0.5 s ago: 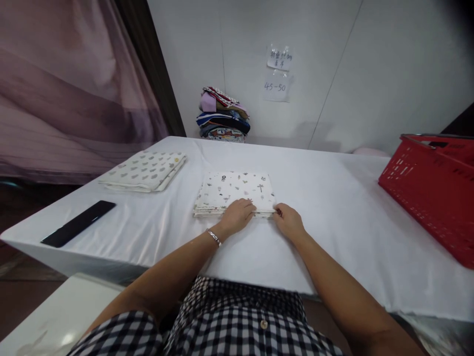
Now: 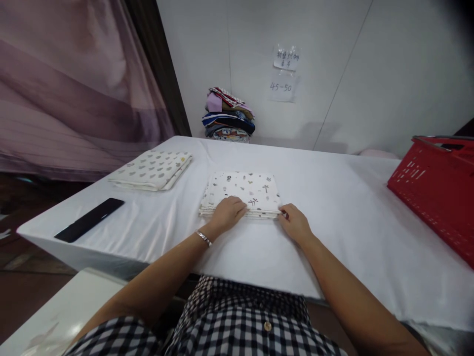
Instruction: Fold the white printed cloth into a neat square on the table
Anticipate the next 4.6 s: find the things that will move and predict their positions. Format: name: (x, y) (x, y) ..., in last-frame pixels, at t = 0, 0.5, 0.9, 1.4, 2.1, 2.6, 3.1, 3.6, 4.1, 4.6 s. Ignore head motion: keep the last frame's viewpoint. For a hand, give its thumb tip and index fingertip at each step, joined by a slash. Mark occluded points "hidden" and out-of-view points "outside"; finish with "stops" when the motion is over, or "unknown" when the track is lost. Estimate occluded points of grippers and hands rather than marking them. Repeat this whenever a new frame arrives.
left hand: (248, 209)/(247, 210) (262, 208)/(258, 214) (260, 212)/(258, 216) (246, 212)/(246, 214) (202, 208)/(204, 208) (201, 207)/(204, 211) (200, 211)/(204, 210) (202, 218)/(206, 210) (201, 215)/(204, 210) (206, 202)/(201, 209)
right hand: (281, 215)/(279, 212) (281, 214)/(276, 209) (281, 215)/(275, 208) (278, 218)/(273, 213) (277, 218)/(274, 211) (278, 218)/(274, 212) (278, 218)/(274, 212) (278, 218)/(274, 212) (279, 220)/(273, 212) (275, 205)/(280, 212)

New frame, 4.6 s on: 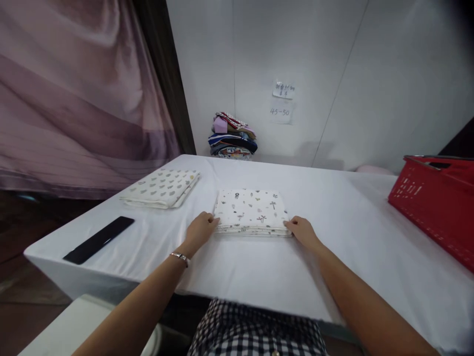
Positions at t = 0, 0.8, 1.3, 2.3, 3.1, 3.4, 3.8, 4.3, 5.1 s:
folded white cloth with small dark prints: (251, 211) (253, 217) (261, 221) (283, 196) stops
left hand: (217, 220)/(212, 227) (217, 228)/(211, 225) (218, 219)/(211, 211) (254, 199)/(249, 193) (280, 208)/(282, 207) stops
right hand: (285, 222)/(290, 229) (288, 227)/(286, 229) (308, 221)/(306, 211) (311, 209)/(313, 203) (296, 209)/(291, 208) stops

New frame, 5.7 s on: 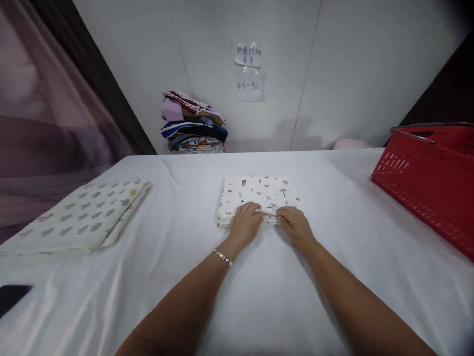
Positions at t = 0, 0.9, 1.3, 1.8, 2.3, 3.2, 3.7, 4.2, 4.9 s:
left hand: (261, 219)/(266, 219) (261, 218)/(264, 220) (261, 217)/(264, 218) (262, 218)/(264, 220) (261, 222)/(266, 214) (238, 222)/(240, 219) (235, 223)/(237, 219) stops
right hand: (280, 216)/(274, 215) (279, 221)/(273, 216) (280, 219)/(273, 214) (291, 219)/(281, 213) (292, 219)/(282, 218) (303, 221)/(295, 215) (304, 222)/(297, 217) stops

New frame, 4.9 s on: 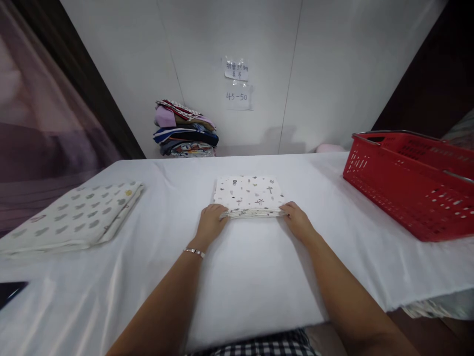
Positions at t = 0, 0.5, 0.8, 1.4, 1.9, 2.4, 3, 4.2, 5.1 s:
folded white cloth with small dark prints: (249, 195) (250, 196) (250, 196) (260, 218) (259, 218) (240, 215) (235, 212) stops
left hand: (227, 217)/(229, 212) (223, 210)/(225, 212) (218, 209)/(214, 201) (228, 246)/(226, 240) (223, 207)/(217, 199) (202, 214)/(197, 208) (193, 213)/(189, 208) (205, 228)/(213, 224) (207, 233)/(214, 226)
right hand: (287, 214)/(278, 208) (286, 212)/(281, 209) (282, 204)/(287, 199) (298, 216)/(296, 207) (284, 209)/(290, 207) (265, 192)/(268, 187) (239, 227)/(236, 226) (233, 244)/(230, 244) (236, 249)/(231, 245)

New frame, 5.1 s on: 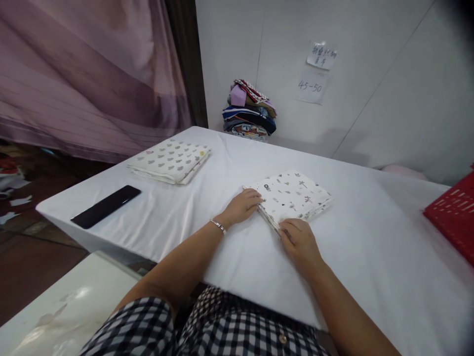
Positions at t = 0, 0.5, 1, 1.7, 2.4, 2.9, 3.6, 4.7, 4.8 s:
left hand: (258, 206)/(265, 203) (261, 204)/(266, 203) (261, 202)/(266, 201) (256, 202)/(262, 200) (251, 190)/(256, 189) (250, 193)/(255, 192) (258, 202)/(263, 202) (284, 232)/(293, 225) (285, 232)/(295, 227)
right hand: (283, 231)/(278, 226) (280, 229)/(277, 226) (288, 222)/(283, 222) (281, 230)/(276, 228) (284, 228)/(279, 222) (282, 232)/(276, 226) (284, 230)/(275, 227) (328, 192)/(327, 199) (326, 194)/(326, 198)

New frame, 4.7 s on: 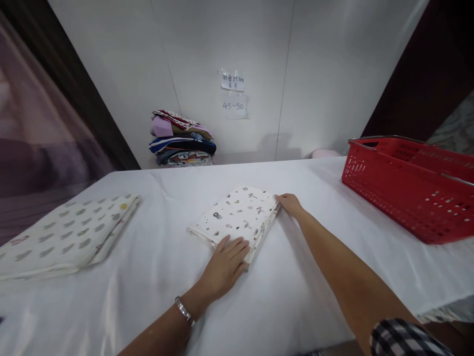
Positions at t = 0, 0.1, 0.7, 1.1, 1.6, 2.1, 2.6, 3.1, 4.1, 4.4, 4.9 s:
left hand: (246, 263)/(253, 249) (247, 262)/(255, 250) (248, 255)/(252, 246) (261, 233)/(256, 233) (262, 229)/(255, 233) (261, 226)/(257, 235) (262, 230)/(258, 237) (262, 233)/(258, 236) stops
right hand: (276, 196)/(278, 202) (276, 198)/(277, 201) (281, 200)/(278, 199) (274, 215)/(268, 214) (274, 214)/(271, 212) (273, 216)/(270, 217) (278, 208)/(272, 205) (277, 206)/(274, 210) (284, 197)/(279, 196) (283, 199)/(276, 198) (285, 199)/(280, 200)

